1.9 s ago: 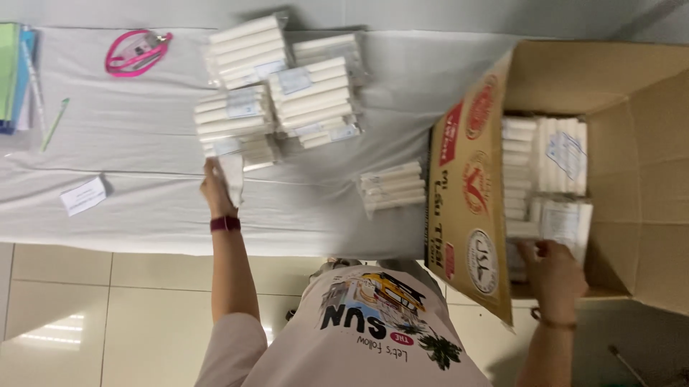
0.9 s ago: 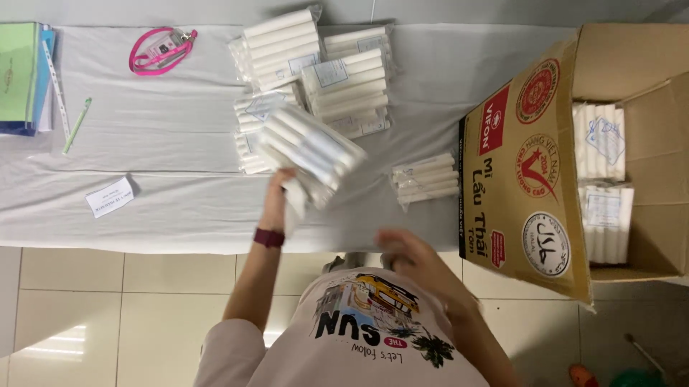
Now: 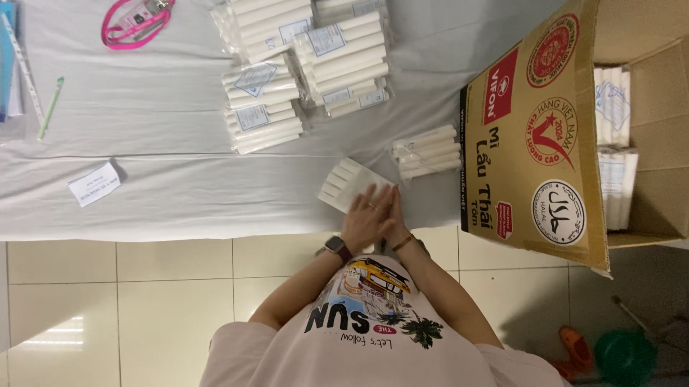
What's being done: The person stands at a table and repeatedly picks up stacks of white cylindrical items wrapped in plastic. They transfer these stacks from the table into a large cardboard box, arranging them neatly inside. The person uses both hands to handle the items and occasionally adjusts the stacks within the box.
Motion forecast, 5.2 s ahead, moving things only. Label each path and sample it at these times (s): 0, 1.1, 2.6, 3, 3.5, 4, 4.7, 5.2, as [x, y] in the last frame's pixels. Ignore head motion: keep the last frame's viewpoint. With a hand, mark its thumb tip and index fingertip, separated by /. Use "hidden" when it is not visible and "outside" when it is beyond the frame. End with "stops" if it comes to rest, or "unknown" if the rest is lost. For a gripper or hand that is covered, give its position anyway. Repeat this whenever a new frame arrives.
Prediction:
white wiping cloth: [366, 189] [327, 178] [278, 163] [221, 145] [219, 115] [230, 111] [292, 174] [368, 185]
wrapped pack of white sticks: [353, 188] [369, 201] [554, 111] [612, 92] stops
wrapped pack of white sticks: [264, 125] [264, 125] [264, 125] [264, 125] [254, 108] [266, 103] [333, 175] [336, 173]
left hand: [396, 222]/[392, 191] [324, 170]/[337, 173] [278, 159]/[268, 144] [220, 143]/[213, 139] [244, 112]/[214, 124] [255, 110]/[245, 117] [306, 176]/[300, 170] [378, 199]/[380, 173]
right hand: [397, 185]/[369, 185] [393, 187]/[375, 190] [565, 124]/[553, 115] [683, 196]/[678, 195] [680, 256]/outside [604, 297]/[602, 280] [366, 171]/[353, 176] [392, 173]/[359, 173]

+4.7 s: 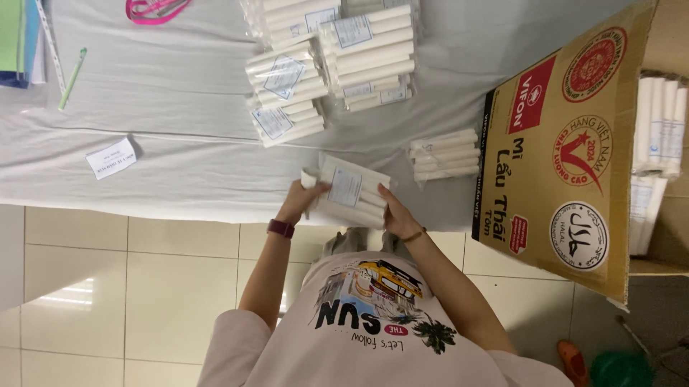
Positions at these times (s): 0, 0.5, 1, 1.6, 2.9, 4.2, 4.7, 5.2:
white wiping cloth: [309, 183] [384, 199] [326, 158] [334, 216] [345, 157] [339, 50] [330, 88] [332, 152]
wrapped pack of white sticks: [353, 191] [354, 187] [360, 186] [379, 198] [593, 208] [644, 224] stops
wrapped pack of white sticks: [368, 45] [368, 45] [368, 45] [368, 45] [368, 45] [369, 61] [367, 92] [354, 170]
left hand: [323, 185]/[317, 179] [393, 213]/[397, 188] [327, 162]/[330, 152] [334, 196]/[343, 195] [337, 154]/[331, 140] [361, 91]/[365, 49] [345, 108]/[355, 90] [337, 171]/[342, 157]
right hand: [383, 185]/[368, 187] [409, 188]/[375, 185] [382, 188]/[376, 184] [383, 204]/[394, 185] [590, 221]/[650, 243] [635, 344]/[658, 333] [414, 179]/[393, 180] [372, 177]/[369, 181]

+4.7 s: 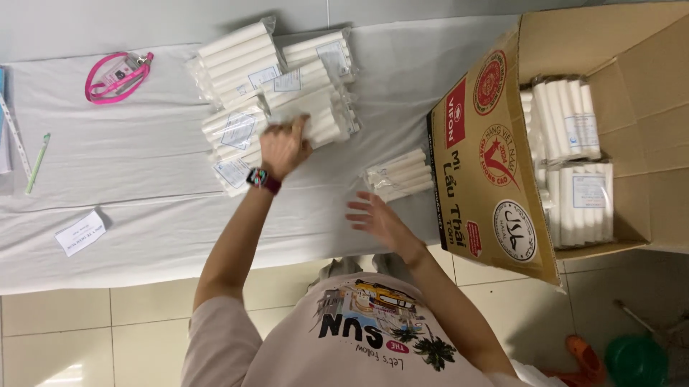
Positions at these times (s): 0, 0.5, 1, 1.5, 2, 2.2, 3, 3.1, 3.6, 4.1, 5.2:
white wiping cloth: [282, 121] [294, 180] [305, 177] [297, 183] [301, 185] [286, 192] [324, 198] [319, 184] [315, 180] [303, 176] [256, 194]
wrapped pack of white sticks: [312, 120] [317, 194] [323, 193] [323, 194] [317, 195] [314, 193] [329, 196] [330, 196] [331, 198] [329, 197] [511, 119]
left hand: [301, 138]/[306, 120] [303, 197]/[304, 184] [337, 207]/[325, 179] [328, 204]/[311, 176] [300, 197]/[305, 186] [283, 200]/[283, 187] [331, 217]/[344, 198] [325, 213]/[333, 189] [327, 206]/[331, 184] [300, 196]/[300, 177] [250, 208]/[258, 215]
right hand: [374, 194]/[356, 198] [343, 198]/[341, 202] [354, 200]/[361, 195] [356, 204]/[361, 196] [352, 223]/[339, 191] [344, 201]/[319, 186] [367, 193]/[361, 194] [368, 194]/[362, 194] [365, 197]/[361, 195] [347, 206]/[350, 205] [548, 110]/[542, 111]

